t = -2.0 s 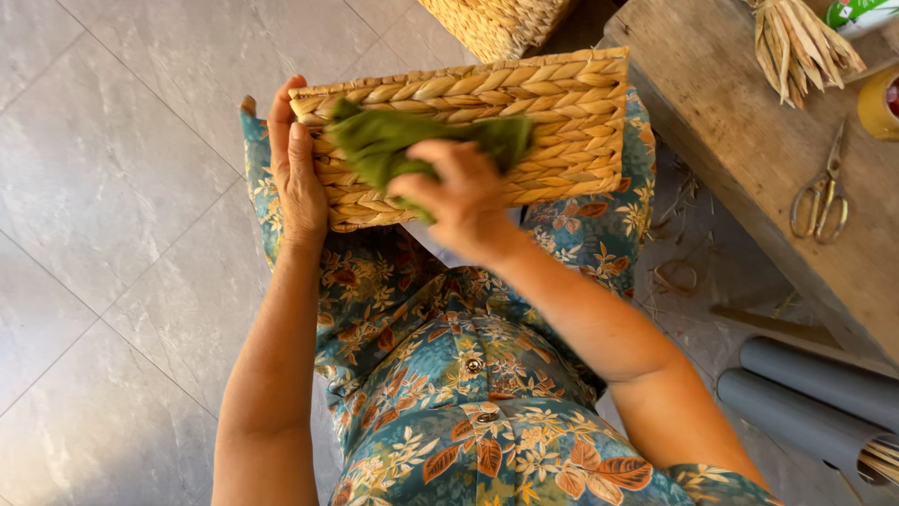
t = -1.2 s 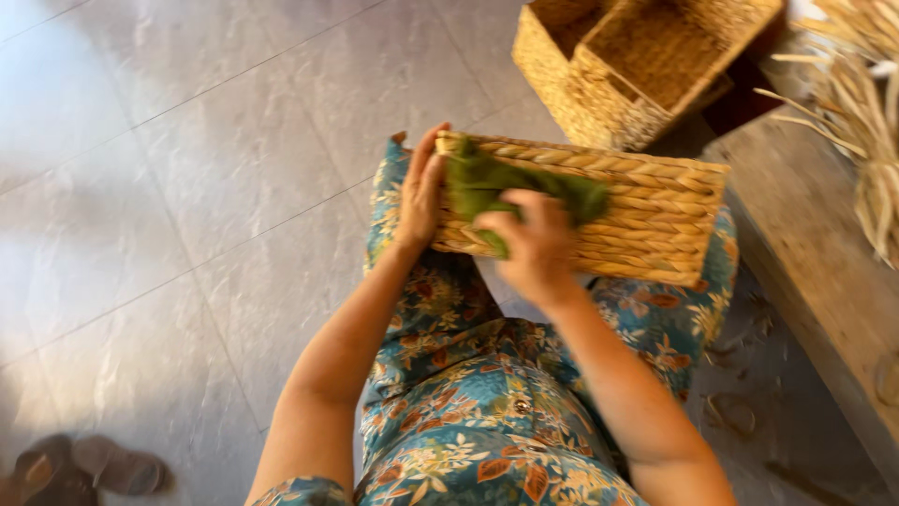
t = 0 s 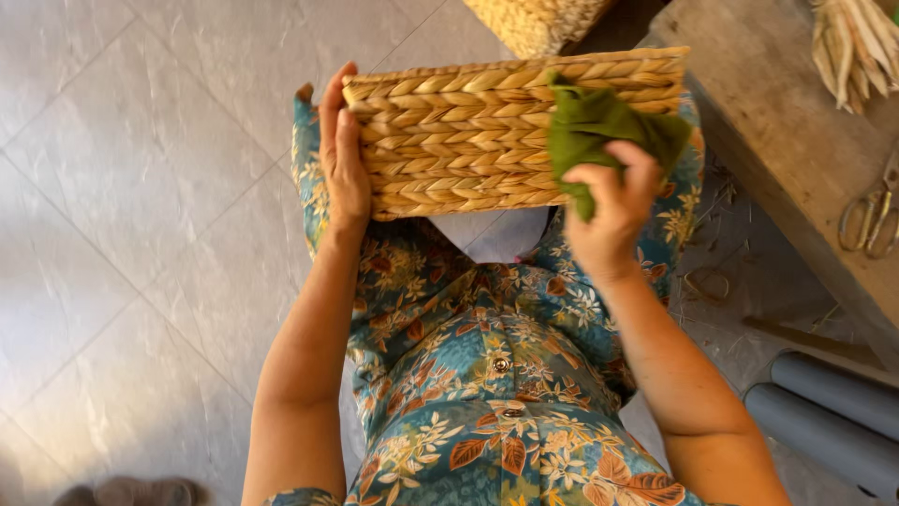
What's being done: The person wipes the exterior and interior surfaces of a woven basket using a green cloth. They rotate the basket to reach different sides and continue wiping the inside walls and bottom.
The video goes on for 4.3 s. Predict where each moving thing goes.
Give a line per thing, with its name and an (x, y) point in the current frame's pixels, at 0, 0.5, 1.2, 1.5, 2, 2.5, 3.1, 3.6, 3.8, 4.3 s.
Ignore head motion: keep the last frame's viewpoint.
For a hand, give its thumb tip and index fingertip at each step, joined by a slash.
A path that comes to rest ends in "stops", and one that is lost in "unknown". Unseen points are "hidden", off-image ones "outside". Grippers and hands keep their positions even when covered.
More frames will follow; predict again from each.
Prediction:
green cloth: (607, 134) (451, 127) (409, 171) (608, 156) (411, 164) (616, 127) (625, 120) (413, 118) (607, 88) (391, 171)
left hand: (345, 117)/(349, 76) (337, 128)/(342, 93) (344, 122)/(341, 84) stops
right hand: (574, 184)/(576, 176) (469, 172)/(448, 170) (407, 236)/(384, 221) (582, 209)/(582, 189) (410, 228)/(391, 212) (572, 176)/(569, 159) (613, 167)/(610, 155) (414, 186)/(397, 161) (589, 130)/(588, 110) (388, 239)/(370, 220)

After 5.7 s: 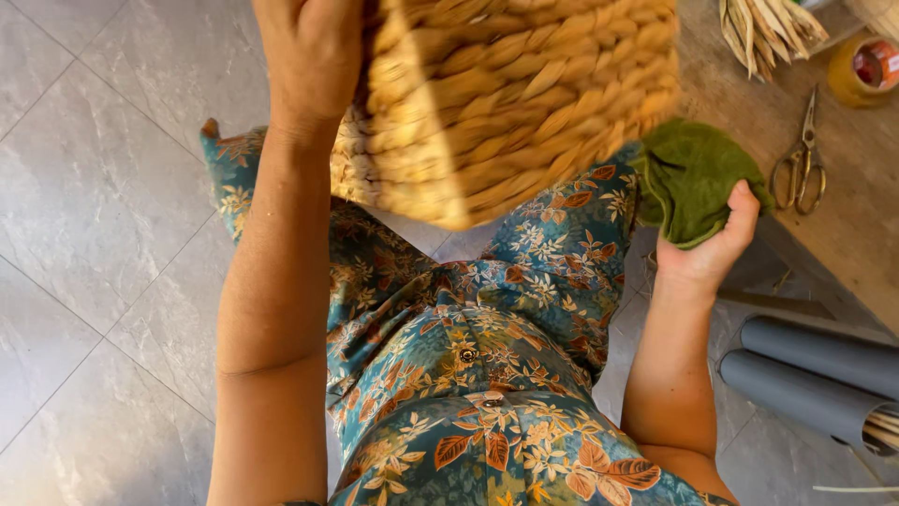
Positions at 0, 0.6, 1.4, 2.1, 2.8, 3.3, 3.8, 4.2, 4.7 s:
rectangular woven basket: (492, 91) (446, 153) (442, 154) (451, 155) (449, 148) (450, 149) (456, 155) (448, 150) (448, 156)
green cloth: (695, 176) (618, 143) (518, 141) (488, 185) (376, 213) (498, 180) (547, 161) (420, 187) (554, 150)
left hand: outside/(341, 10) (287, 65)/(306, 107) (303, 77)/(308, 121) (309, 81)/(315, 125) (302, 82)/(310, 126) (307, 88)/(309, 129) (311, 91)/(317, 130) (297, 80)/(311, 125) (301, 95)/(311, 132)
right hand: (743, 185)/(727, 150) (614, 153)/(620, 119) (505, 189)/(493, 183) (459, 247)/(447, 240) (367, 266)/(340, 254) (449, 244)/(441, 222) (514, 218)/(504, 204) (380, 270)/(365, 247) (514, 206)/(505, 193)

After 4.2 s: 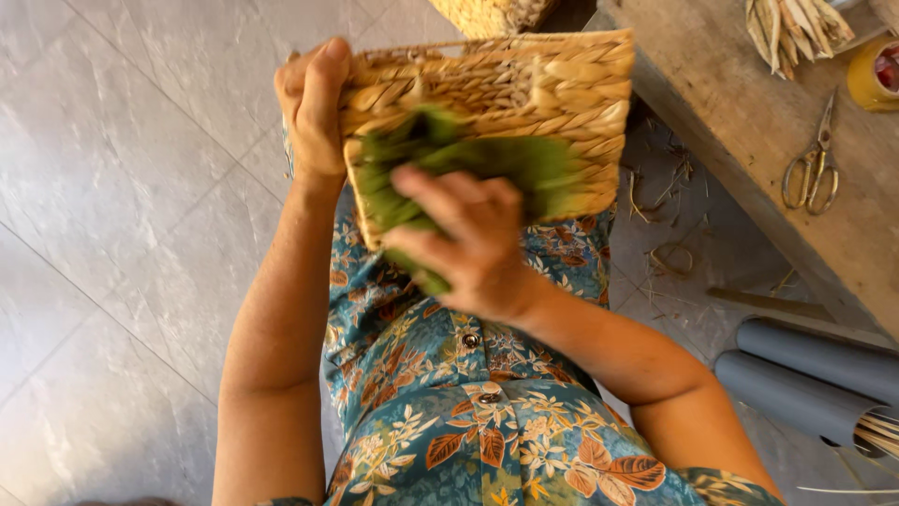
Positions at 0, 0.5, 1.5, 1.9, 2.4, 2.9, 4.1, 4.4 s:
rectangular woven basket: (485, 134) (485, 140) (479, 147) (463, 162) (463, 167) (476, 150) (498, 140) (484, 136)
green cloth: (457, 171) (600, 139) (622, 171) (617, 178) (619, 178) (432, 212) (585, 158) (515, 178)
left hand: (333, 49)/(343, 100) (337, 66)/(342, 107) (359, 62)/(368, 94) (550, 115)/(538, 75) (554, 107)/(528, 111) (552, 23)/(538, 87) (389, 52)/(387, 101) (373, 35)/(376, 92)
right hand: (409, 256)/(397, 232) (550, 197)/(545, 182) (601, 212)/(615, 199) (597, 224)/(621, 206) (603, 225)/(630, 202) (415, 277)/(389, 254) (576, 203)/(562, 197) (463, 251)/(448, 240)

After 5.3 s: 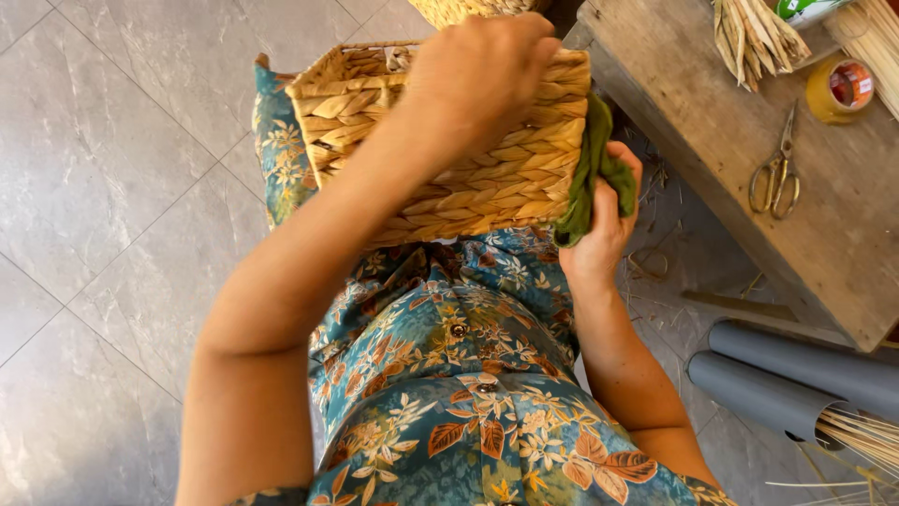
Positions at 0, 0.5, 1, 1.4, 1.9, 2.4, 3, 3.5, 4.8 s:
rectangular woven basket: (449, 148) (435, 119) (477, 100) (450, 94) (458, 107) (447, 111) (451, 122) (452, 123) (451, 112)
green cloth: (596, 171) (627, 155) (673, 112) (649, 95) (336, 117) (614, 71) (364, 165) (536, 117) (396, 150)
left hand: (547, 41)/(517, 47) outside/(326, 32) outside/(298, 14) (290, 49)/(303, 32) (291, 60)/(300, 70) (288, 56)/(297, 70) (282, 65)/(295, 91) (286, 62)/(302, 86) (280, 53)/(284, 76)
right hand: (599, 175)/(613, 145) (659, 156)/(673, 120) (647, 104)/(658, 73) (664, 93)/(682, 63) (330, 181)/(295, 153) (607, 115)/(599, 78) (361, 236)/(336, 213) (489, 170)/(482, 143) (383, 215)/(371, 200)

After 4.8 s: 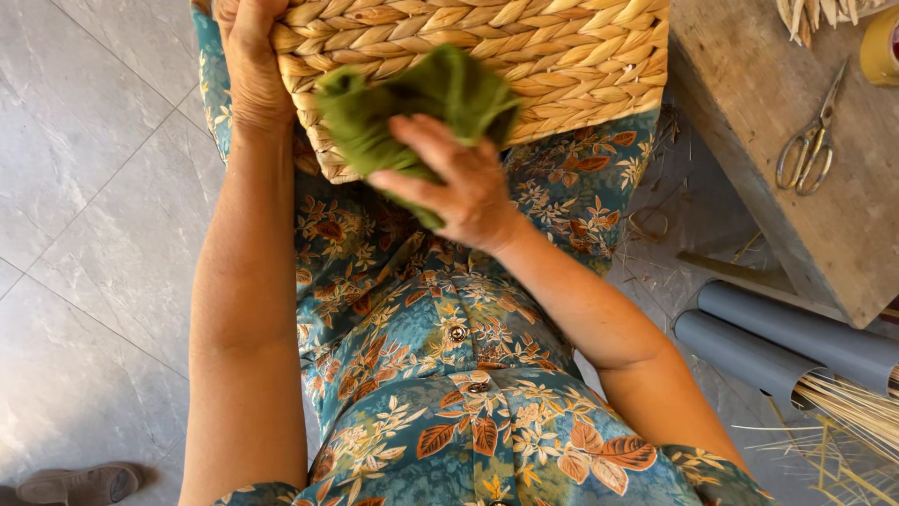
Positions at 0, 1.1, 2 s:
green cloth: (410, 112) (584, 58) (629, 22)
left hand: outside/(279, 17) outside/(294, 30) (295, 4)/(295, 49)
right hand: (394, 185)/(382, 171) (567, 110)/(563, 76) (601, 78)/(604, 38)

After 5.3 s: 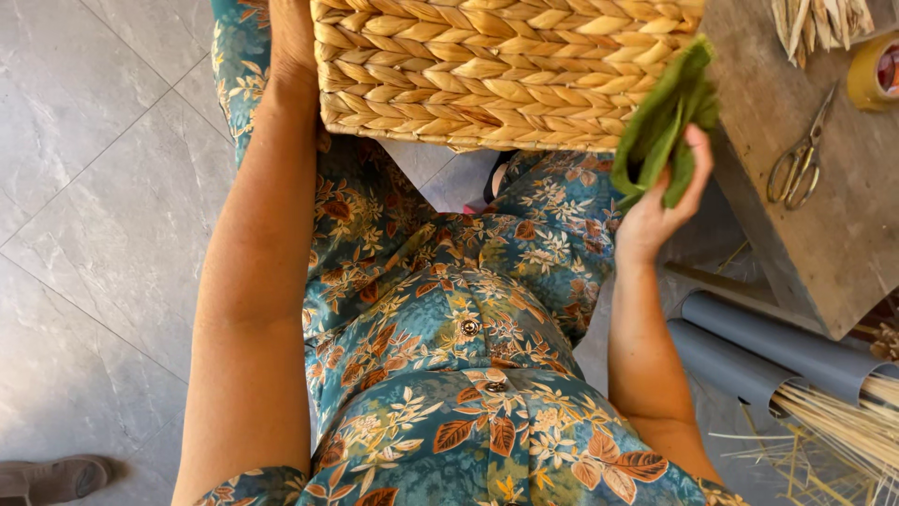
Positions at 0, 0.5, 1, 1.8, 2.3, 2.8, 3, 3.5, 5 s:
rectangular woven basket: hidden (497, 60) (495, 53) (482, 31) (487, 45) (482, 41) (484, 37) (479, 24) (490, 26)
green cloth: (667, 124) (724, 50) (656, 50) outside (403, 50) (598, 61) (558, 84) (429, 112) (396, 46)
right hand: (656, 155)/(692, 127) (724, 42)/(769, 10) outside (543, 31)/(517, 2) (387, 128)/(360, 100) (592, 106)/(578, 88) (529, 149)/(514, 128) (451, 161)/(438, 159) (390, 118)/(379, 113)

